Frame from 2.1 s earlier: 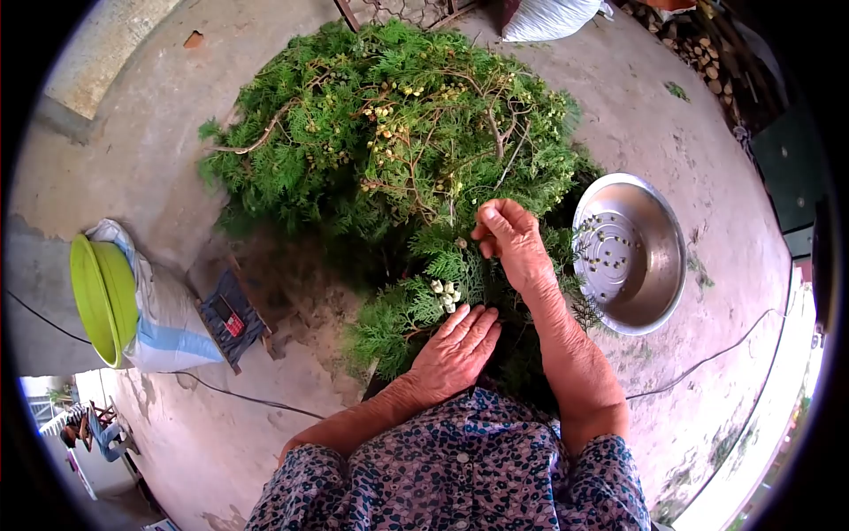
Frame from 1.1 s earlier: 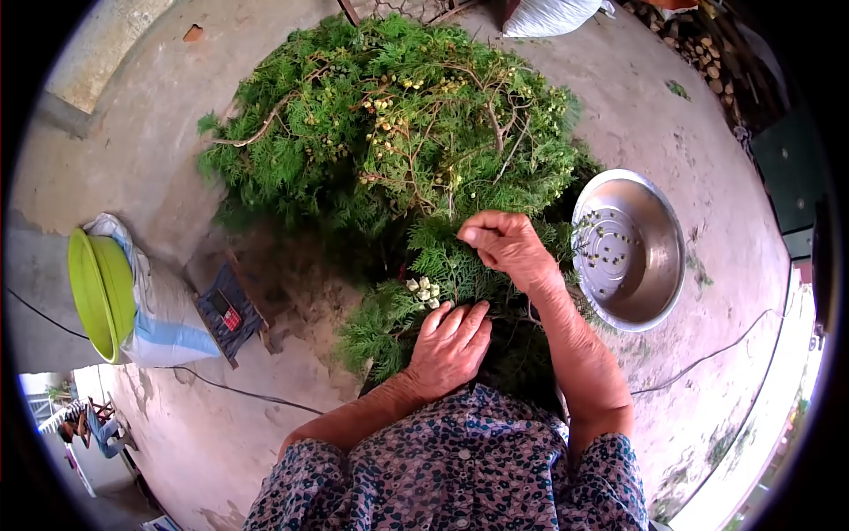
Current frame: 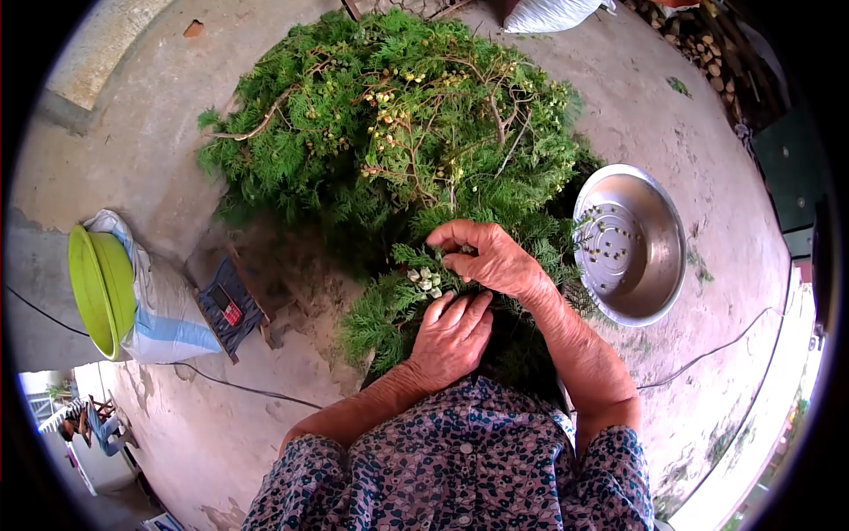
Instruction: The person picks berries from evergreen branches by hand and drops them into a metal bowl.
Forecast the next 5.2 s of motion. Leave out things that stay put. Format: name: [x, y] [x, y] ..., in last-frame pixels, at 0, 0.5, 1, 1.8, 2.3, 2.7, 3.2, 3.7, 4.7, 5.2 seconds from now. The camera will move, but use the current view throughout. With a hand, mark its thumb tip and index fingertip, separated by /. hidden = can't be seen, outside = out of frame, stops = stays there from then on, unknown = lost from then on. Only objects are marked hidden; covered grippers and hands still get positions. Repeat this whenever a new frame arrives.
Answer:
green evergreen branch with thin stem: [454, 285] [458, 284] [455, 279] [459, 281] [462, 286] [456, 294] [451, 286] [450, 286] [477, 279] [517, 282]
left hand: [484, 330]/[487, 314] [479, 329]/[480, 313] [452, 311]/[441, 301] [447, 323]/[442, 315] [444, 324]/[434, 309] [418, 320]/[380, 285] [433, 322]/[395, 277] [428, 321]/[409, 289] [456, 290]/[450, 273] [482, 283]/[483, 270]
right hand: [444, 269]/[435, 251] [483, 245]/[483, 244] [466, 295]/[465, 284] [446, 306]/[449, 292] [496, 246]/[478, 254] [487, 286]/[480, 279] [445, 325]/[448, 301] [460, 288]/[464, 279] [478, 268]/[475, 257] [649, 254]/[642, 252]

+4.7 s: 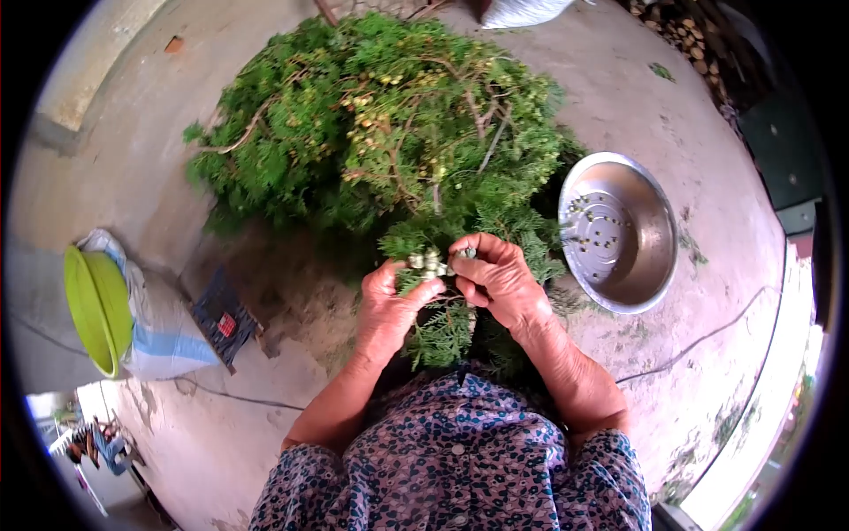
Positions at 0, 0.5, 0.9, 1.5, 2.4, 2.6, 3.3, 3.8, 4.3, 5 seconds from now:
green evergreen branch with thin stem: [458, 272] [499, 272] [494, 275] [472, 276] [474, 276] [475, 277] [470, 279] [472, 282] [474, 286] [461, 292]
left hand: [439, 284]/[432, 268] [464, 276]/[465, 263] [462, 277]/[464, 266] [459, 280]/[461, 267] [460, 283]/[461, 272] [460, 282]/[461, 273] [461, 286]/[460, 275] [456, 289]/[450, 285] [445, 293]/[436, 269] [462, 345]/[457, 324]
right hand: [458, 261]/[455, 250] [639, 238]/[632, 237] [620, 228]/[613, 218] [483, 258]/[471, 258] [476, 258]/[463, 258] [472, 266]/[459, 260] [489, 249]/[481, 248] [505, 236]/[497, 239] [509, 233]/[503, 228] [486, 276]/[480, 267]

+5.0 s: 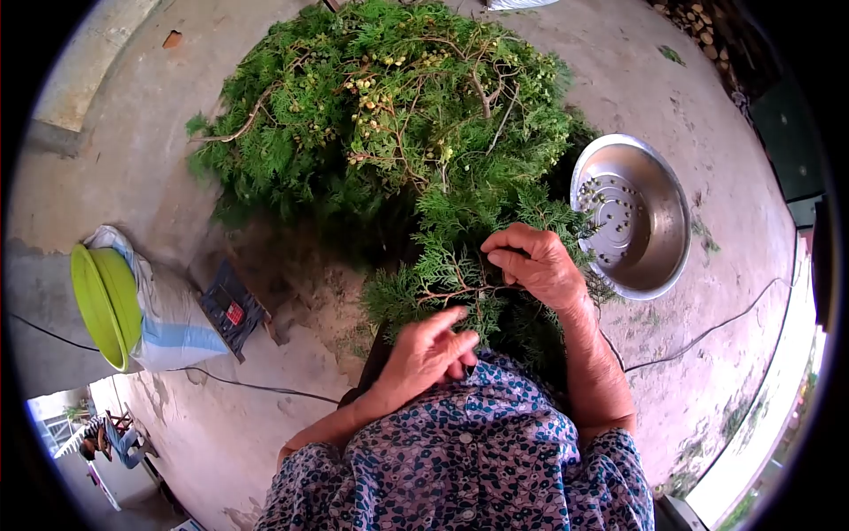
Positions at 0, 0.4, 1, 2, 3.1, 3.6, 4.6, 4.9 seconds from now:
green evergreen branch with thin stem: [467, 276] [466, 265] [475, 242] [473, 232] [463, 235] [487, 251] [483, 184] [521, 93]
left hand: [469, 332]/[463, 309] [473, 303]/[461, 277] [462, 241]/[468, 239] [478, 240]/[482, 230] [469, 261]/[475, 231] [472, 244]/[472, 239] [422, 183]/[428, 179] [443, 161]/[443, 135]
right hand: [493, 259]/[486, 250] [494, 250]/[481, 243] [504, 214]/[496, 211] [509, 213]/[494, 216] [477, 238]/[477, 219] [618, 190]/[608, 191] [596, 276]/[613, 236] [589, 249]/[577, 232]

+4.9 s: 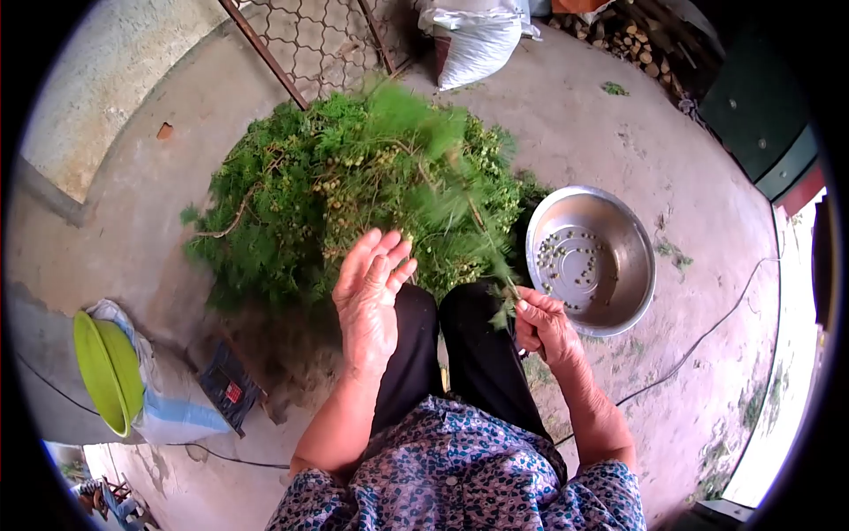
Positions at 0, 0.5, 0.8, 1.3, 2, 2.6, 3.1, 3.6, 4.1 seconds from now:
green evergreen branch with thin stem: [444, 186] [492, 201] [551, 240] [579, 313] outside hidden hidden hidden hidden
forked evergreen branch with yellowish berries: [409, 162] [409, 162] [409, 162] [409, 162] [409, 162] [409, 162] [409, 162] [395, 170] [383, 162]
left hand: [378, 257]/[379, 236] [416, 283]/[415, 274] [418, 286]/[419, 275] [437, 273]/[437, 262] unknown
right hand: [523, 303]/[512, 291] [528, 307]/[523, 301] [559, 324]/[556, 323] [581, 379]/[572, 383] [659, 527]/[656, 525] [627, 332]/[620, 327] [468, 190]/[462, 193] [437, 175]/[434, 187] [428, 162]/[423, 177]

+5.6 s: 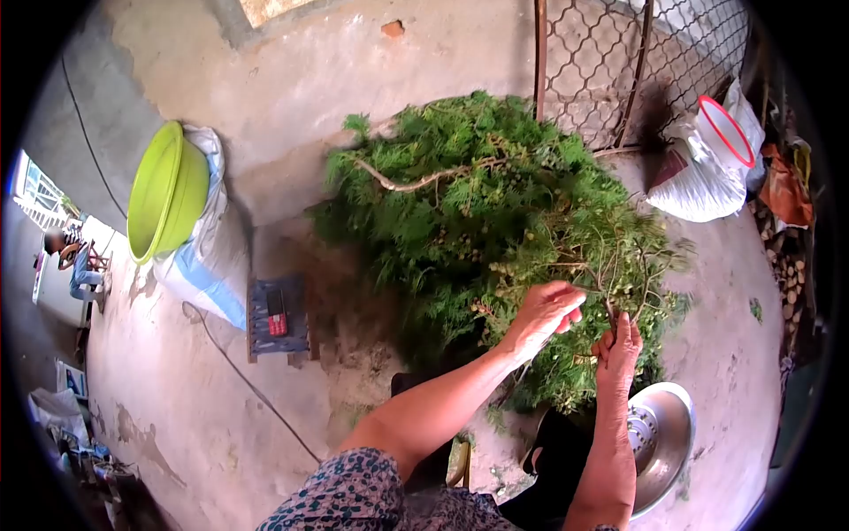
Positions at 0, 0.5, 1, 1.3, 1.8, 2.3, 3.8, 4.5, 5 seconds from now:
forked evergreen branch with yellowish berries: [594, 252] [654, 271] [660, 301] [645, 280] [641, 297] [637, 317] [639, 325] [628, 330] [613, 327]
left hand: [582, 294]/[584, 301] [591, 301]/[594, 292] [585, 282]/[587, 281] [592, 291]/[594, 272] [602, 312]/[604, 298] [610, 335]/[590, 345] [625, 329]/[625, 328] [611, 356]/[583, 353] [583, 356]/[579, 349]
right hand: [627, 314]/[618, 321] [645, 335]/[634, 336] [631, 347]/[619, 357] [625, 345]/[611, 352] [621, 356]/[624, 354] [615, 349]/[617, 351] [656, 339]/[654, 335] [624, 347]/[617, 348] [616, 349]/[609, 350]

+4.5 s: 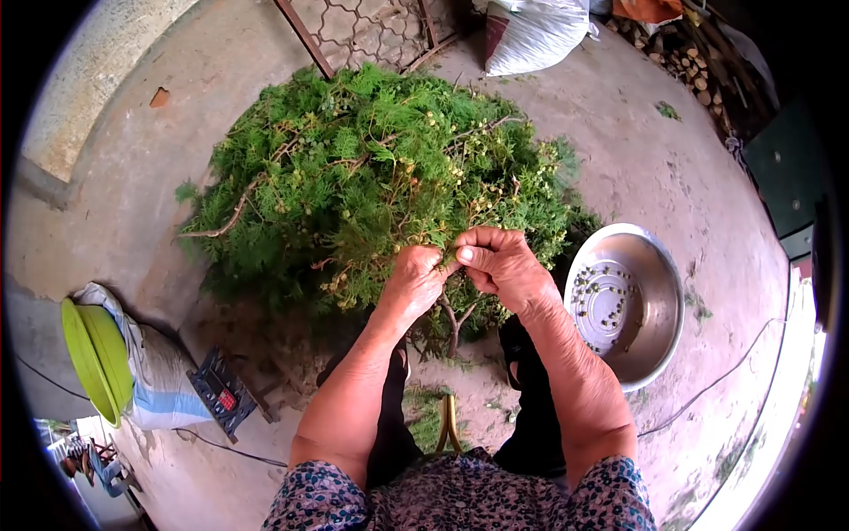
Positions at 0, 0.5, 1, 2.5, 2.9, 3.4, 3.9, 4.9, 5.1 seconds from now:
forked evergreen branch with yellowish berries: [418, 236] [411, 240] [409, 244] [426, 234] [425, 226] [426, 244] [431, 255] [453, 274] [458, 290]
left hand: [463, 260]/[427, 276] [442, 275]/[433, 271] [436, 275]/[439, 273] [437, 231]/[432, 212] [432, 217]/[438, 211] [436, 227]/[443, 217] [397, 258]/[404, 252] [471, 272]/[459, 261] [481, 298]/[477, 288]
right hand: [458, 247]/[456, 251] [452, 253]/[448, 258] [440, 267]/[444, 271] [478, 244]/[470, 239] [485, 215]/[483, 202] [483, 201]/[477, 209] [406, 312]/[397, 292] [520, 286]/[514, 288] [545, 297]/[539, 293]

